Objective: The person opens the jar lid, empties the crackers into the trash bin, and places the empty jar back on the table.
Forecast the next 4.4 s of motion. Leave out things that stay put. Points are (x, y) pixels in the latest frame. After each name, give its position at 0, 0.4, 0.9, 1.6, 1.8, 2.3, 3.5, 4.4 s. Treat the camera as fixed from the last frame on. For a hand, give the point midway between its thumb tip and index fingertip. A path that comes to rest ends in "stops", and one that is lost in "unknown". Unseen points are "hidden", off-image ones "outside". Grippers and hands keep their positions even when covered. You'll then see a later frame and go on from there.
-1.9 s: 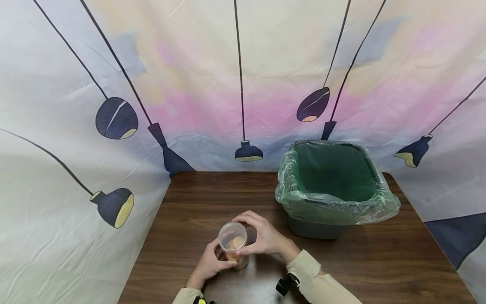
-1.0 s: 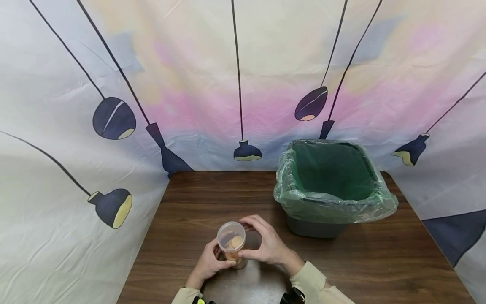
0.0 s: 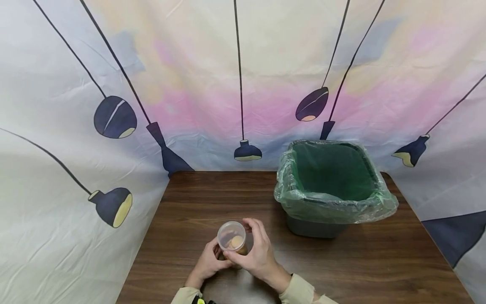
round translucent jar lid: (232, 236) (231, 235) (232, 235) (232, 235) (232, 235) (234, 231) (254, 228) (259, 226)
right hand: (227, 236) (225, 236) (224, 237) (225, 237) (224, 237) (227, 231) (245, 229) (251, 227)

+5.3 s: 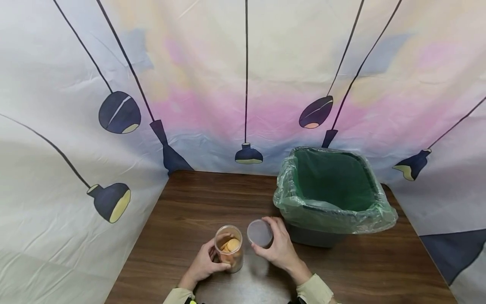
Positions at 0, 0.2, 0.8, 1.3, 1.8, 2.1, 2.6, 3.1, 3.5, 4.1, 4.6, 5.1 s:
round translucent jar lid: (260, 233) (259, 235) (259, 239) (260, 241) (259, 244) (260, 246) (259, 247) (260, 250) stops
right hand: (251, 233) (251, 235) (251, 239) (252, 241) (251, 244) (251, 246) (252, 248) stops

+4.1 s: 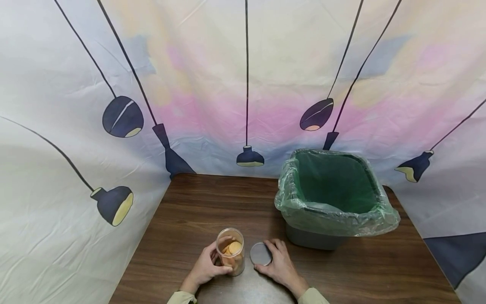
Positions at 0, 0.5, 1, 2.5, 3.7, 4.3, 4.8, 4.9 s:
right hand: (253, 256) (252, 255) (252, 253) (258, 224) (287, 200) (302, 192) (321, 185) (323, 184)

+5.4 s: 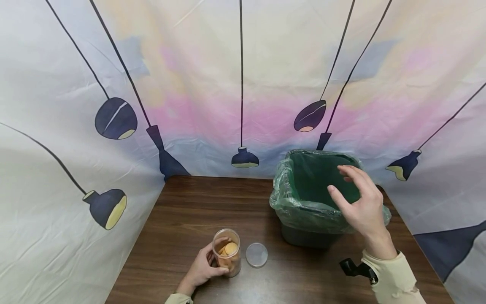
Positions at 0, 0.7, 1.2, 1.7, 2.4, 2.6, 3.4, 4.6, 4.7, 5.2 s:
right hand: (330, 178) (341, 175) (347, 174) (354, 174) (362, 177) (364, 177) (373, 178) stops

